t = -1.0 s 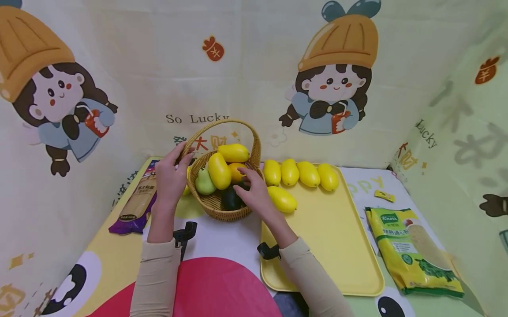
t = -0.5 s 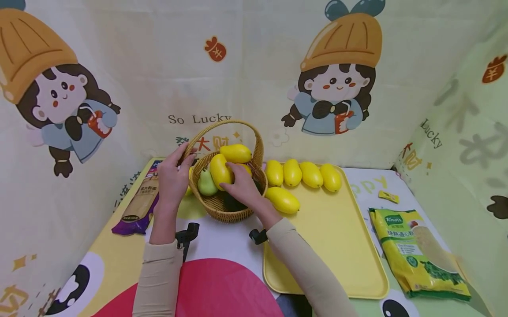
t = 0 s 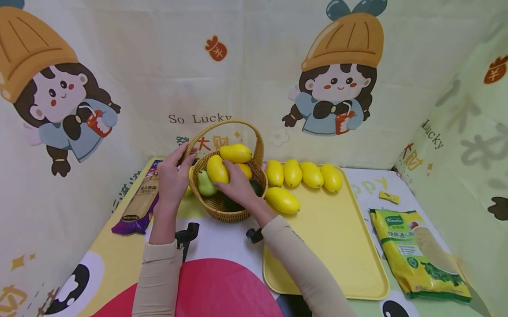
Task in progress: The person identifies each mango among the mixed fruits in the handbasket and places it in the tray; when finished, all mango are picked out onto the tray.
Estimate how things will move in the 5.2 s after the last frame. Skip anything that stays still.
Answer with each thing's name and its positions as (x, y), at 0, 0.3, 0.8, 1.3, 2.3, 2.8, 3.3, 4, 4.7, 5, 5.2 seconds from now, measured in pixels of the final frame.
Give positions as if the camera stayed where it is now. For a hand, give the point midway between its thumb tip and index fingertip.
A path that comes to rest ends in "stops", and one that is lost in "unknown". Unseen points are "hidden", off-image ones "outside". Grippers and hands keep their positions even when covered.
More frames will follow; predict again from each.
yellow mango: (217, 171) (218, 172) (226, 175) (239, 177) (292, 176) (305, 195) (300, 204) (299, 203) (294, 196) stops
right hand: (217, 172) (219, 172) (227, 174) (241, 177) (295, 177) (308, 195) (303, 202) (305, 201) (283, 190) (269, 184) (259, 179)

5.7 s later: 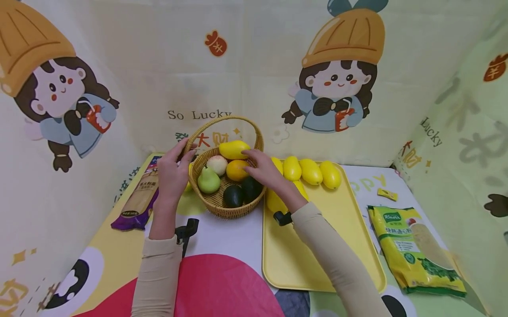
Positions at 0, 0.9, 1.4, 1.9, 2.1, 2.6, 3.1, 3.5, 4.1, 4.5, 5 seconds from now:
yellow mango: (234, 150) (230, 150) (230, 152) (219, 159) (218, 159) (227, 162) (246, 171) (257, 174) (292, 179) (316, 188) (322, 200)
right hand: (241, 160) (232, 149) (228, 152) (219, 159) (218, 159) (229, 163) (247, 172) (259, 175) (295, 182) (319, 189) (326, 202)

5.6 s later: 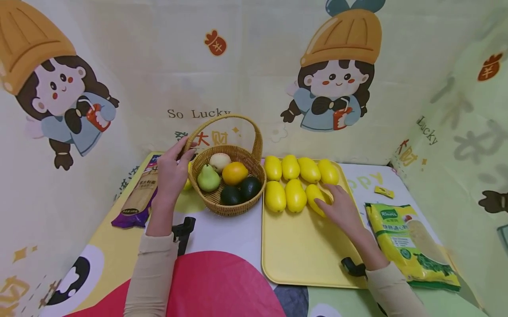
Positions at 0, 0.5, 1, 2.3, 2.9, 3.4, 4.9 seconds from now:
right hand: (320, 193) (287, 184) (242, 171) (183, 160) (178, 172) (176, 174) (178, 159)

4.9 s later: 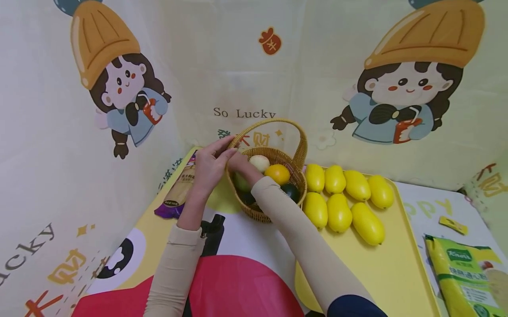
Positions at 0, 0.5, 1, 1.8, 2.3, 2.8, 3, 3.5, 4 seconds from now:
yellow mango: hidden hidden (240, 156) (267, 164) (290, 177) (325, 191) (338, 194) (379, 203) hidden
right hand: (219, 158) (222, 152) (239, 153) (270, 158) (295, 174) (331, 187) (347, 190) (397, 200) unknown

